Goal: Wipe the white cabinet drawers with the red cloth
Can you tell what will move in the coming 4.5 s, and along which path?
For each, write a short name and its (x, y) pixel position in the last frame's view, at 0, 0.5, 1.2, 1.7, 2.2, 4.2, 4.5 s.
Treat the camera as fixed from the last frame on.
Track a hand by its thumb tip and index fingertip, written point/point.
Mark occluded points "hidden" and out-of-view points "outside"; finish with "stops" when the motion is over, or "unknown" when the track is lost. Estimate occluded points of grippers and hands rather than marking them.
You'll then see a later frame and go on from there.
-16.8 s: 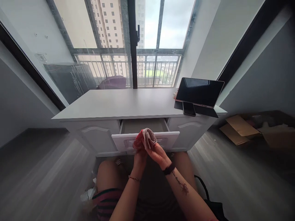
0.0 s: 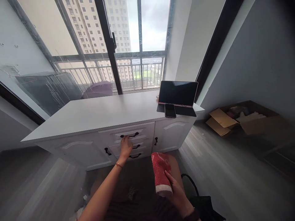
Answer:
red cloth with white edge: (155, 180) (158, 182) (154, 189) (162, 174) (144, 139) hidden (128, 141)
white drawer with black handle: (129, 134) (130, 140) (132, 156) (133, 165) (133, 164) (132, 167) (132, 167)
left hand: (131, 142)/(130, 136) (130, 150)/(131, 144) (132, 169)/(135, 161) (132, 180)/(136, 168) (131, 181)/(136, 169) (132, 170)/(135, 171) (132, 171)/(134, 171)

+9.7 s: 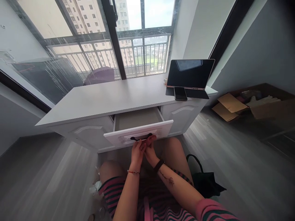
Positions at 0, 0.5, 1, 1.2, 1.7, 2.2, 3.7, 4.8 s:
red cloth with white edge: (149, 141) (118, 146) (141, 132) (155, 128) hidden hidden (159, 167) (164, 175)
white drawer with black handle: (140, 134) (141, 134) (140, 135) (139, 134) (140, 134) (140, 132) (137, 118) (137, 118)
left hand: (141, 140)/(140, 142) (120, 159)/(116, 160) (142, 139)/(140, 137) (142, 138)/(139, 138) (142, 138)/(140, 139) (142, 137)/(139, 138) (138, 120)/(136, 123) (146, 150)/(146, 148)
right hand: (144, 144)/(147, 137) (124, 143)/(125, 141) (145, 134)/(142, 128) (156, 130)/(150, 124) unknown

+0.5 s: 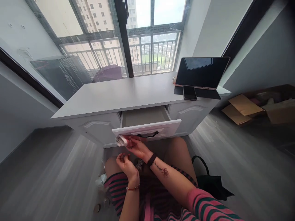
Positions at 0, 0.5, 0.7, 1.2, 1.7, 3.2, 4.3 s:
red cloth with white edge: (125, 141) (148, 129) (162, 126) hidden hidden (165, 164) (170, 173)
white drawer with black handle: (147, 131) (146, 132) (146, 132) (147, 131) (146, 130) (144, 116) (143, 116)
left hand: (126, 154)/(123, 154) (149, 136)/(147, 134) (149, 136)/(146, 136) (149, 136)/(146, 136) (148, 134)/(146, 135) (145, 117)/(142, 120) (151, 147)/(151, 145)
right hand: (130, 139)/(132, 138) (152, 131)/(149, 126) (164, 128)/(158, 122) unknown

